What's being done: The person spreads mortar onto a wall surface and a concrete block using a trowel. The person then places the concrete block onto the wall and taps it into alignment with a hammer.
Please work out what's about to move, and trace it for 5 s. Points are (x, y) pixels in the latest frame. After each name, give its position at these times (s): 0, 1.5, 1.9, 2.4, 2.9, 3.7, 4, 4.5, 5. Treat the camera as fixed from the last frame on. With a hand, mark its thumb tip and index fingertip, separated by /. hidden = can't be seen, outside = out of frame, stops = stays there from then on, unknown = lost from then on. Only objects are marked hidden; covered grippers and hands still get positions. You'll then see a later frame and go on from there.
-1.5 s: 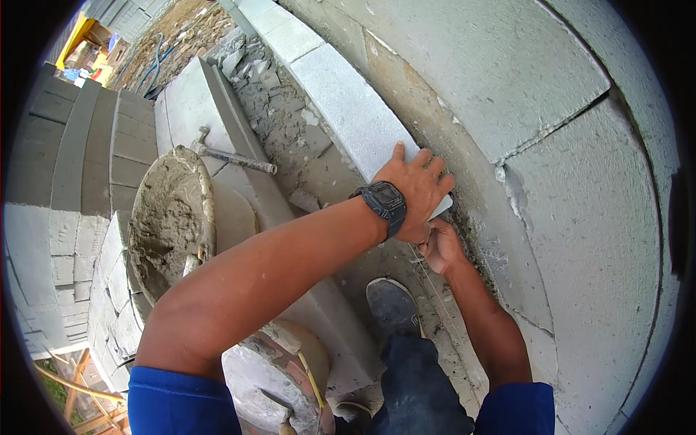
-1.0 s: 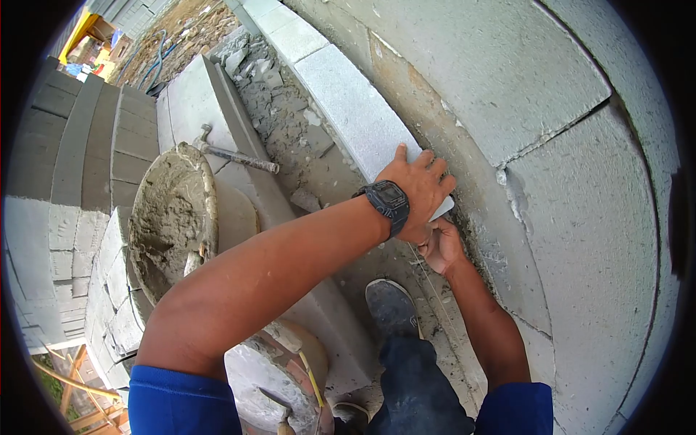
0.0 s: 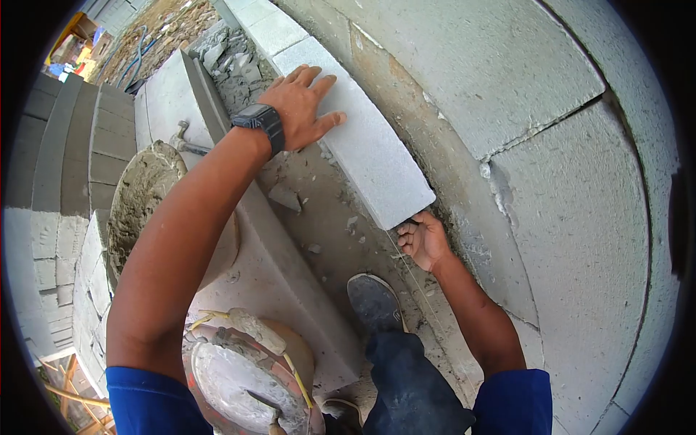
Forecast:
claw hammer: (196, 149) (196, 149) (196, 149) (209, 144) (321, 39) (337, 28) (326, 48) (335, 49) (340, 59)
light grey concrete block: (364, 136) (334, 124) (327, 114) (330, 113) (328, 124) (339, 120) stops
left hand: (340, 118)/(330, 76) (331, 130)/(298, 63) (342, 115)/(298, 63) (341, 112)/(299, 64) (253, 33)/(239, 37) (351, 103)/(331, 120) (343, 109)/(323, 123) (341, 111)/(317, 124) (354, 108)/(307, 119)
right hand: (415, 213)/(406, 218) (410, 223)/(422, 197) (227, 169)/(235, 143) (217, 161)/(225, 148) (330, 67)/(340, 74) (358, 67)/(367, 56) (349, 74)/(359, 67) (353, 75)/(361, 64) (349, 70)/(350, 72)

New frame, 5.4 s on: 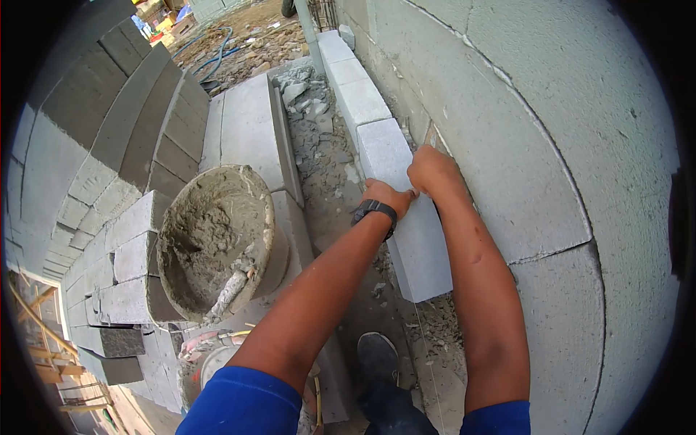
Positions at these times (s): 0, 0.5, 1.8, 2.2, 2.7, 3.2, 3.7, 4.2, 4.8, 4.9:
claw hammer: (414, 150) hidden hidden (407, 125) (408, 133) (405, 120) (400, 134) (399, 134) (401, 137) (404, 138)
left hand: (410, 192)/(377, 194) (415, 205)/(385, 208) (420, 204)/(369, 192) (411, 197)/(386, 145) (413, 199)/(381, 144) (408, 195)/(381, 142) stops
right hand: (422, 169)/(422, 171) (422, 170)/(421, 171) (417, 150)/(416, 143) (436, 153)/(438, 144) (428, 184)/(438, 161) (420, 165)/(431, 137) (416, 167)/(421, 147) (417, 169)/(422, 149) (417, 176)/(423, 157) (420, 177)/(426, 157)

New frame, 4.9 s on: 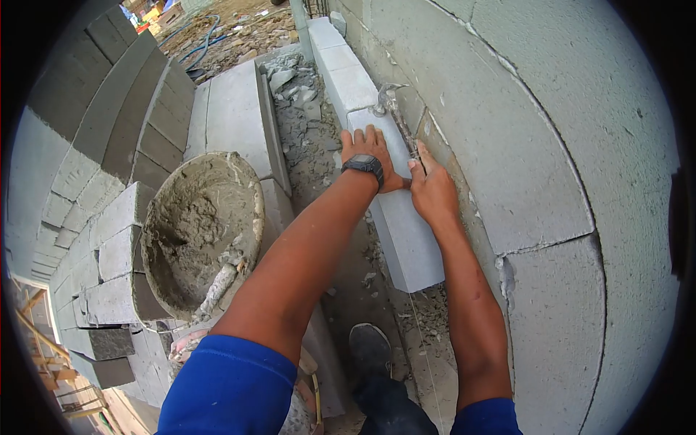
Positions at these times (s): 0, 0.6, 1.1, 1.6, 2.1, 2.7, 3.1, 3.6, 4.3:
claw hammer: (400, 124) (434, 186) (436, 178) (428, 166) (438, 180) (432, 327) (365, 330) (382, 319) (375, 320)
light grey concrete block: (397, 200) (399, 206) (401, 201) (400, 197) (402, 202) (409, 204) (407, 205) stops
left hand: (405, 181)/(373, 129) (353, 108)/(343, 91) (380, 251)/(386, 194) (364, 234)/(407, 190) (357, 225)/(398, 186) (371, 223)/(415, 182) (379, 227)/(415, 175) (380, 227)/(415, 174) (357, 204)/(403, 169)
right hand: (415, 164)/(421, 145) (442, 236)/(453, 213) (446, 228)/(457, 206) (437, 206)/(447, 185) (448, 227)/(457, 204) (416, 377)/(422, 355) (376, 358)/(383, 343) (386, 345)/(396, 332) (375, 339)/(388, 327)

